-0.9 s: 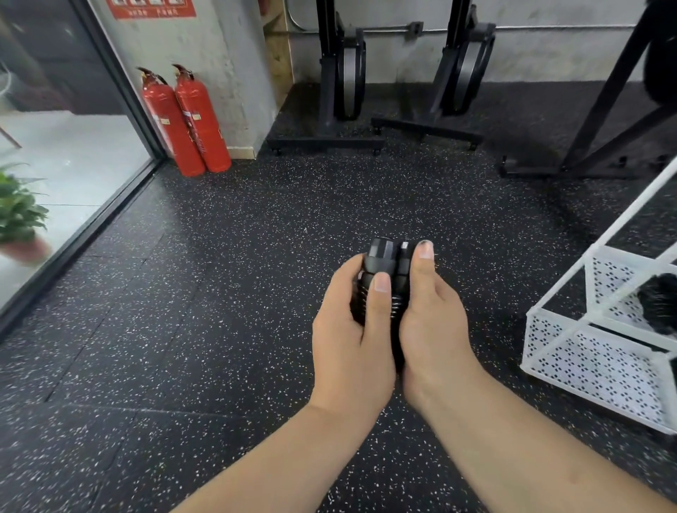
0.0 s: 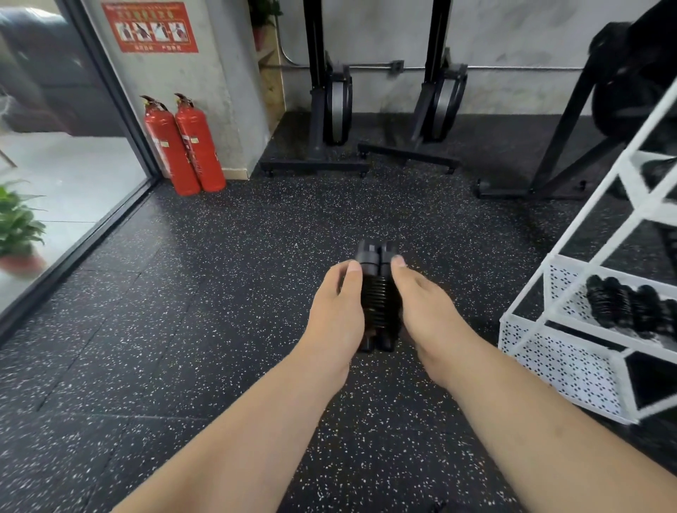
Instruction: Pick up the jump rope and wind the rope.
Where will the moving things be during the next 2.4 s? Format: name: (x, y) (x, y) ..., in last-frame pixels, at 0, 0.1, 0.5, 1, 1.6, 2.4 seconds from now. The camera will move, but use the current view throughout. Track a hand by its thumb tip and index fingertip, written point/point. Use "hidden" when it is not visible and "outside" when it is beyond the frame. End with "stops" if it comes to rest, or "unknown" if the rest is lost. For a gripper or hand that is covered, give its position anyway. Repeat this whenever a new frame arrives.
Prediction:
black wound jump rope: (378, 297) (383, 300) (473, 316) outside (672, 333) (582, 282)
left hand: (353, 261)/(369, 258) (360, 265)/(375, 261) (464, 304)/(471, 277) (670, 349)/(648, 339) outside/(654, 319) (568, 335)/(562, 306)
right hand: (397, 257)/(375, 276) (399, 268)/(383, 274) (494, 285)/(481, 279) outside (658, 354)/outside (572, 292)/(589, 269)

